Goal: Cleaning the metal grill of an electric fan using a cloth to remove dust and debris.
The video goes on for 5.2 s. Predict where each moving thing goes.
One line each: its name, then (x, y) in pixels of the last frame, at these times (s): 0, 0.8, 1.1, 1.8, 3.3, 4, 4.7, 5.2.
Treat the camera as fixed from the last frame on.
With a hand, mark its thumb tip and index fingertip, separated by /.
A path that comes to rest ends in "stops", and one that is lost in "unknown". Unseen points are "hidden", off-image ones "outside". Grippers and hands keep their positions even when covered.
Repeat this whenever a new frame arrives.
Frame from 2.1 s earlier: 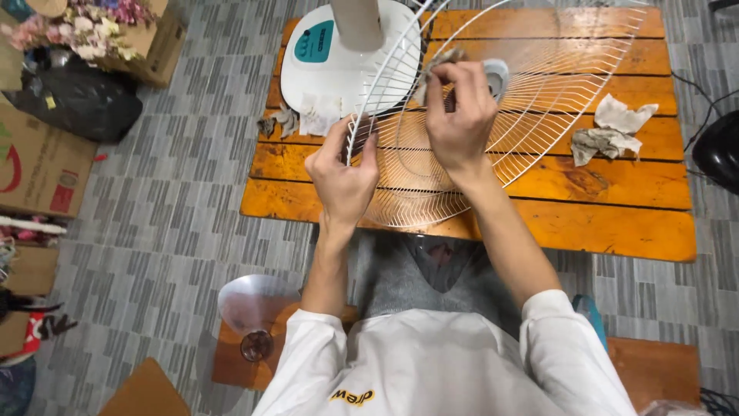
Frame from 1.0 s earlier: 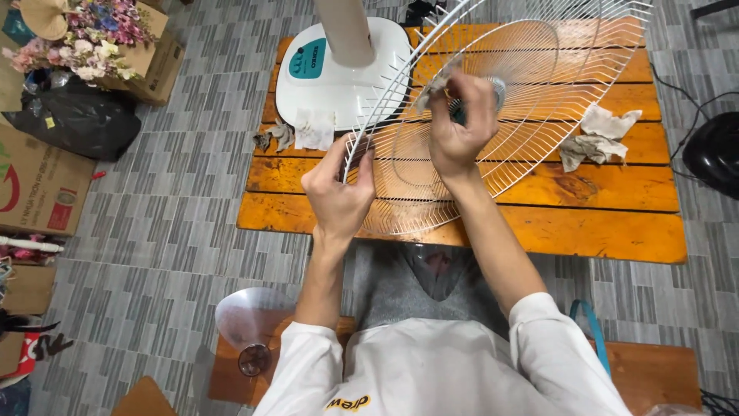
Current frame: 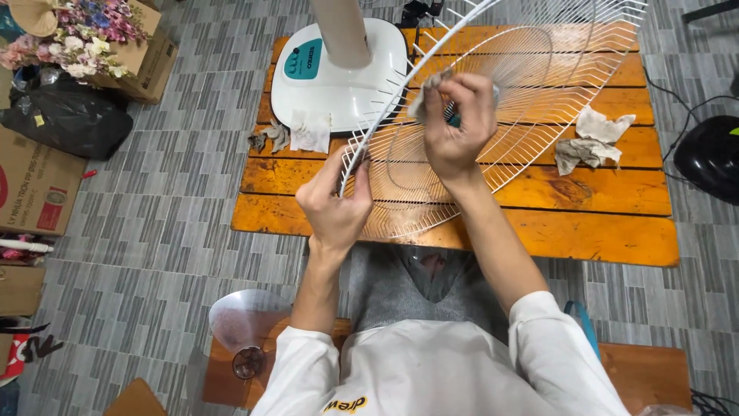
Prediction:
white wire fan grill: (483, 110) (531, 111) (545, 108) (623, 151) (584, 121) (500, 119) (510, 113) (521, 110)
small dirty gray cloth: (427, 92) (474, 77) (482, 80) (598, 112) (576, 59) (504, 46) (524, 51) (514, 45)
left hand: (365, 161)/(357, 146) (393, 140)/(385, 122) (397, 138)/(389, 122) (438, 117)/(492, 84) (563, 15)/(508, 30) (485, 22)/(434, 36) (486, 5)/(451, 32) (515, 9)/(455, 32)
right hand: (429, 86)/(439, 83) (485, 67)/(488, 73) (499, 71)/(499, 81) (631, 104)/(628, 109) (585, 52)/(579, 62) (510, 47)/(517, 39) (535, 47)/(536, 47) (530, 37)/(528, 46)

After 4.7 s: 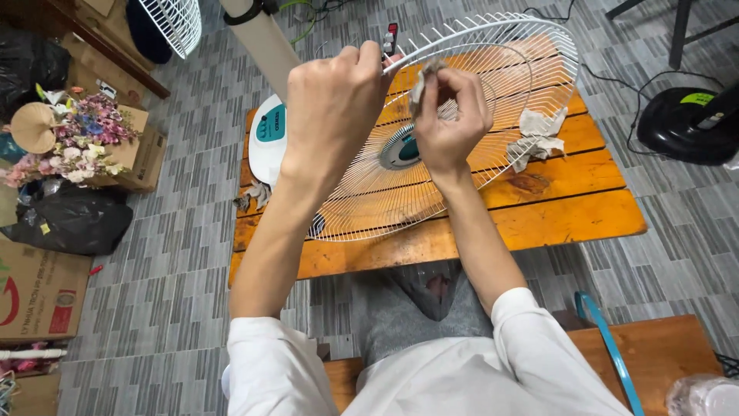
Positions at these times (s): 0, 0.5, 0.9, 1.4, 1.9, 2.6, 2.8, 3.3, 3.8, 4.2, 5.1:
white wire fan grill: (427, 129) (433, 125) (443, 131) (448, 134) (443, 129) (443, 133) (444, 132) (439, 132) (442, 130) (442, 128) (433, 132)
small dirty gray cloth: (424, 81) (413, 78) (422, 95) (449, 83) (440, 83) (445, 78) (431, 95) (415, 92) (419, 91) (408, 81) (419, 87)
left hand: (382, 55)/(362, 79) (401, 54)/(363, 79) (419, 67)/(384, 89) (405, 69)/(395, 80) (399, 67)/(386, 82) (409, 66)/(387, 83) (413, 68)/(390, 80) (404, 64)/(381, 78) (405, 68)/(378, 78) (399, 66)/(371, 79) (398, 69)/(374, 83)
right hand: (430, 76)/(433, 76) (422, 71)/(425, 77) (443, 73)/(443, 77) (455, 78)/(464, 66) (430, 80)/(440, 75) (432, 74)/(443, 64) (427, 100)/(435, 92) (413, 94)/(420, 87) (415, 97)/(425, 90) (406, 87)/(417, 78) (415, 82)/(416, 72)

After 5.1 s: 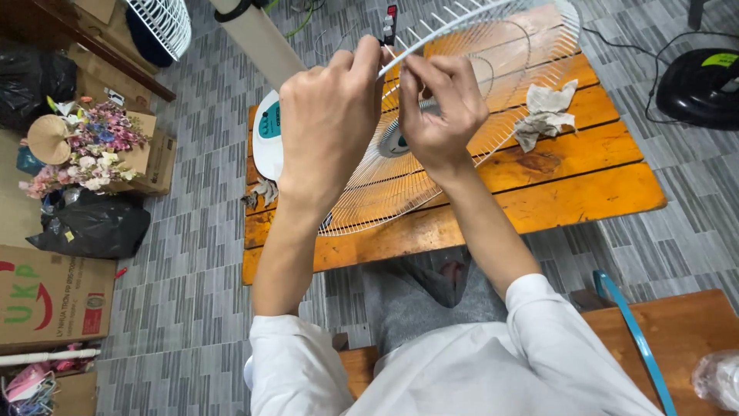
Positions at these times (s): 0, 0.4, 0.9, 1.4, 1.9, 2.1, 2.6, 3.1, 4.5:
white wire fan grill: (430, 118) (424, 116) (426, 117) (417, 115) (418, 119) (413, 124) (400, 126) stops
small dirty gray cloth: (412, 72) (413, 66) (407, 73) (390, 87) (415, 79) (408, 65) (401, 75) (410, 72) (392, 81)
left hand: (388, 55)/(364, 72) (377, 54)/(357, 78) (374, 52)/(357, 74) (374, 49)/(349, 60) (385, 59)/(341, 75) (382, 72)/(337, 84) (363, 78)/(326, 94) (359, 77)/(321, 96) (353, 80)/(321, 93)
right hand: (407, 67)/(408, 56) (407, 75)/(408, 69) (406, 82)/(407, 74) (389, 89)/(394, 90) (411, 85)/(417, 80) (403, 72)/(413, 64) (398, 89)/(408, 77) (411, 82)/(417, 76) (387, 93)/(393, 90)

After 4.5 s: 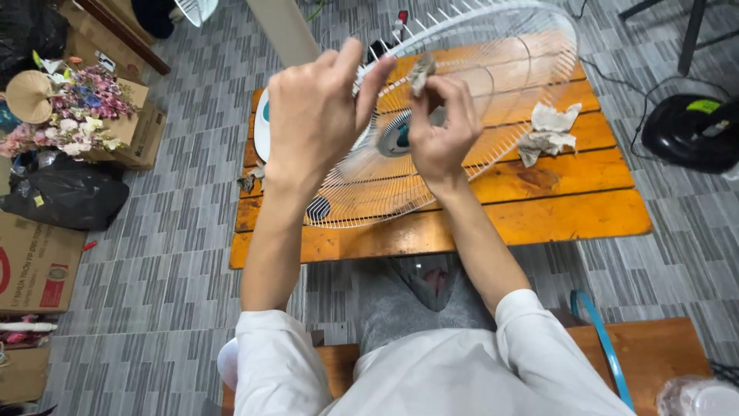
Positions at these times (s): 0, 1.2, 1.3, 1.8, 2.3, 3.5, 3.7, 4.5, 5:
white wire fan grill: (425, 118) (430, 122) (430, 125) (417, 128) (414, 129) (413, 117) (414, 121) (412, 128) (400, 129)
small dirty gray cloth: (421, 74) (434, 65) (432, 63) (413, 82) (419, 72) (409, 75) (413, 68) (412, 77) (403, 106)
left hand: (393, 63)/(354, 74) (385, 77)/(346, 91) (383, 83)/(342, 97) (358, 90)/(321, 104) (352, 92)/(317, 105) (352, 94)/(307, 106) (353, 97)/(308, 109) (349, 105)/(306, 117) (345, 104)/(302, 109)
right hand: (415, 86)/(421, 83) (424, 82)/(433, 73) (418, 81)/(429, 71) (403, 92)/(413, 87) (423, 77)/(427, 73) (405, 80)/(410, 76) (412, 72)/(419, 71) (409, 81)/(416, 80) (407, 107)/(406, 107)

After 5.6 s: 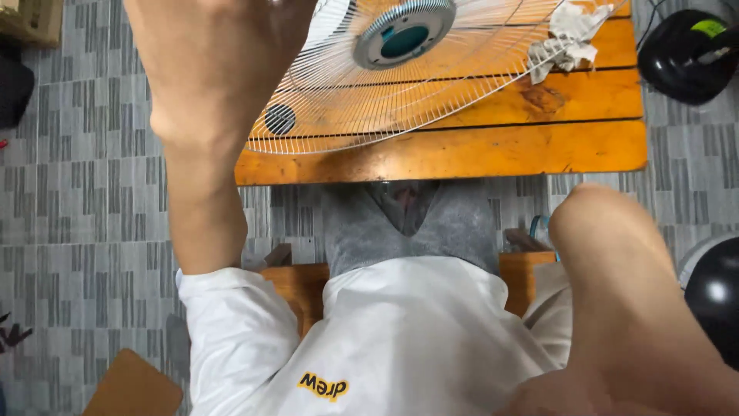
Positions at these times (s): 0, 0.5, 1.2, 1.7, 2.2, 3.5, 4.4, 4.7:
right hand: (518, 172)/(547, 187) outside outside outside outside outside outside outside

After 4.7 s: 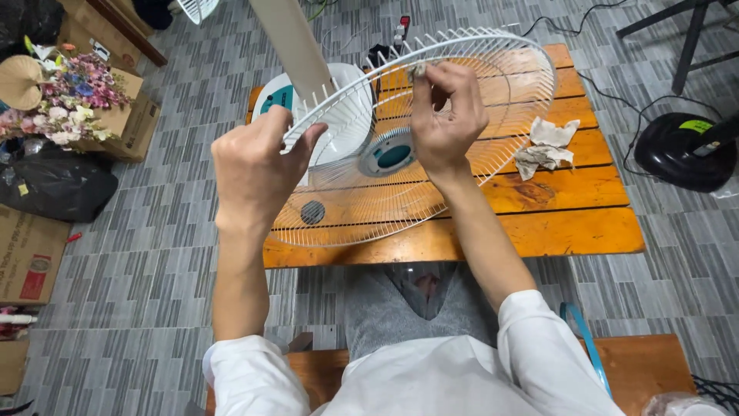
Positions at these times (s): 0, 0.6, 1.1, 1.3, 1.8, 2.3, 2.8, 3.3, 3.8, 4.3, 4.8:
small dirty gray cloth: (418, 73) (427, 75) (424, 86) (430, 70) (433, 90) (435, 73) (430, 92) (436, 73) (452, 64) (427, 88) (443, 70)
left hand: (327, 125)/(277, 146) (330, 125)/(278, 146) (328, 126)/(279, 150) (329, 129)/(279, 154) (321, 135)/(282, 147) (325, 136)/(276, 161) (327, 132)/(277, 156) (326, 137)/(278, 157) stops
right hand: (416, 83)/(423, 78) (427, 81)/(431, 76) (420, 86)/(424, 83) (429, 75)/(430, 75) (429, 92)/(431, 96) (430, 82)/(435, 82) (430, 93)/(439, 88) (435, 85)/(441, 76) (438, 79)/(432, 92) (424, 96)/(426, 91) (433, 84)/(436, 83)

